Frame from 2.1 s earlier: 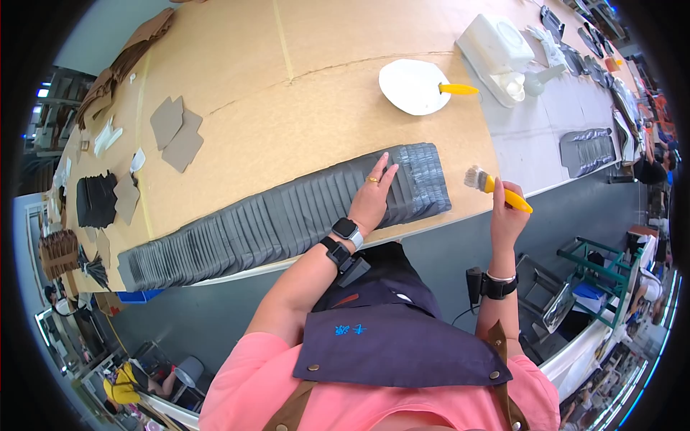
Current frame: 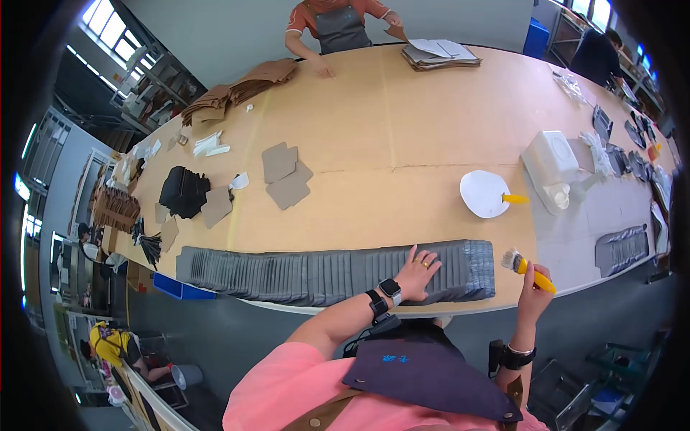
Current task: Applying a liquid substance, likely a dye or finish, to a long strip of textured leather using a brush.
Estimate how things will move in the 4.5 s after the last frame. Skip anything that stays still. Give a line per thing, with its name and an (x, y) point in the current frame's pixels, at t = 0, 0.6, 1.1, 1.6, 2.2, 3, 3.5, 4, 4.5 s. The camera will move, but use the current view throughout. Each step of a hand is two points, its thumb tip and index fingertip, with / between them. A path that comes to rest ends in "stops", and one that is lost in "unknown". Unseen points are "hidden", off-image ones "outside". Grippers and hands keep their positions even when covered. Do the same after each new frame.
yellow-handled paintbrush: (527, 269) (511, 264) (502, 267) (475, 260) (493, 258) (460, 246) (478, 254) (468, 270) (489, 275)
left hand: (426, 294)/(439, 265) (403, 274)/(419, 265) (414, 278)/(423, 270) (417, 279)/(424, 270) (415, 281)/(422, 271) (415, 282)/(421, 272) (419, 290)/(419, 274) (421, 297)/(420, 274) (420, 298)/(421, 274)
right hand: (530, 266)/(529, 269) (512, 259)/(512, 260) (502, 263)/(503, 265) (476, 255)/(477, 259) (486, 251)/(489, 255) (457, 241)/(461, 244) (475, 248)/(477, 253) (465, 264)/(467, 268) (487, 270)/(490, 273)

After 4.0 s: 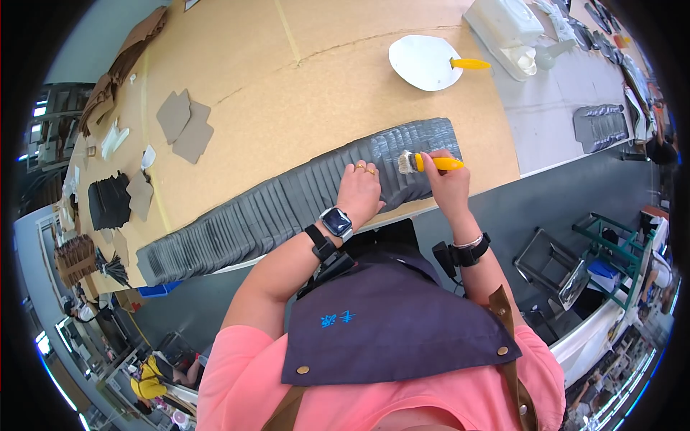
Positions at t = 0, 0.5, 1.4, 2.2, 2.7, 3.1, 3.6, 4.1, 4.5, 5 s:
yellow-handled paintbrush: (429, 163) (458, 165) (449, 156) (411, 191) (409, 190) (452, 180) (465, 187) (466, 189) (439, 180) (369, 164)
left hand: (381, 204)/(372, 177) (381, 205)/(373, 178) (382, 204)/(372, 178) (384, 203)/(374, 179) (383, 203)/(374, 180) (383, 202)/(373, 179) (380, 187)/(374, 173) (358, 189)/(356, 168) (341, 202)/(337, 179) (344, 202)/(339, 182)
right hand: (423, 157)/(427, 161) (453, 158)/(457, 163) (439, 150)/(444, 155) (412, 184)/(418, 186) (404, 184)/(412, 187) (446, 173)/(452, 176) (466, 179)/(466, 183) (468, 182)/(467, 184) (437, 173)/(440, 175) (366, 157)/(373, 159)

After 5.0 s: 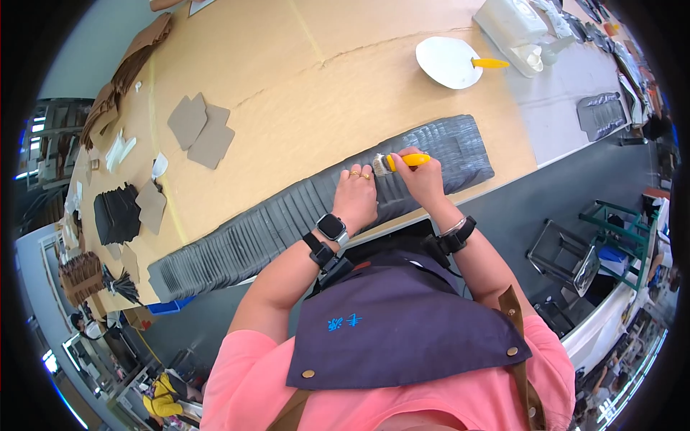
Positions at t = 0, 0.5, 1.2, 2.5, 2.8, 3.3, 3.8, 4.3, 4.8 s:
yellow-handled paintbrush: (400, 163) (391, 151) (436, 148) (442, 188) (412, 202) (424, 203) (452, 172) (515, 145) (526, 152)
right hand: (397, 156)/(404, 158) (390, 144)/(399, 146) (428, 144)/(435, 146) (438, 183)/(445, 187) (410, 197)/(416, 199) (421, 198)/(427, 200) (452, 166)/(455, 169) (517, 139)/(515, 142) (540, 146)/(532, 148)

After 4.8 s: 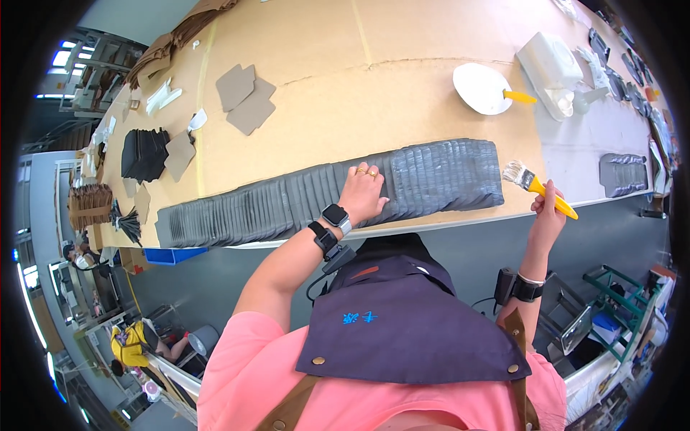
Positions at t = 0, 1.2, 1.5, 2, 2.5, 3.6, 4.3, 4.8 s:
yellow-handled paintbrush: (538, 187) (440, 196) (422, 192) (401, 167) (409, 161) (386, 196) (418, 211) (399, 221)
left hand: (382, 202)/(377, 185) (364, 211)/(364, 183) stops
right hand: (552, 184)/(544, 185) (448, 189)/(446, 191) (424, 183)/(424, 188) (398, 160)/(405, 164) (404, 154)/(412, 156) (385, 189)/(391, 192) (416, 206)/(421, 210) (397, 215)/(402, 221)

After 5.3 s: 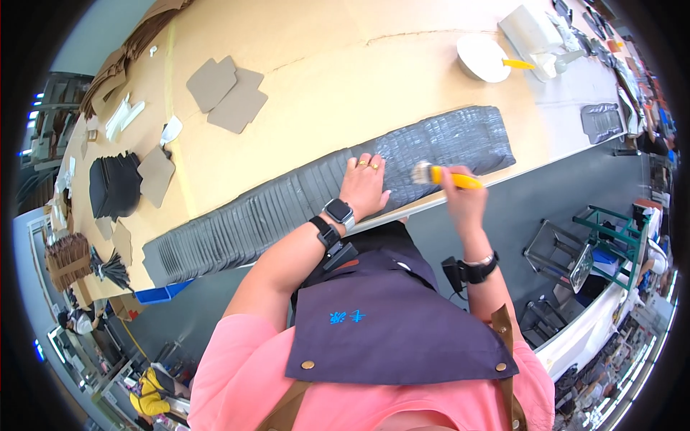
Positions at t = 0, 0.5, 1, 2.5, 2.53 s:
yellow-handled paintbrush: (445, 177) (499, 161) (567, 207) (543, 70) (544, 72)
left hand: (387, 193)/(381, 164) (384, 191)/(380, 161) (378, 178)/(371, 157) (532, 52)/(526, 30) (534, 53)/(526, 30)
right hand: (442, 171)/(445, 175) (497, 154)/(499, 158) (572, 202)/(567, 205) (542, 71)/(541, 66) (543, 72)/(541, 67)

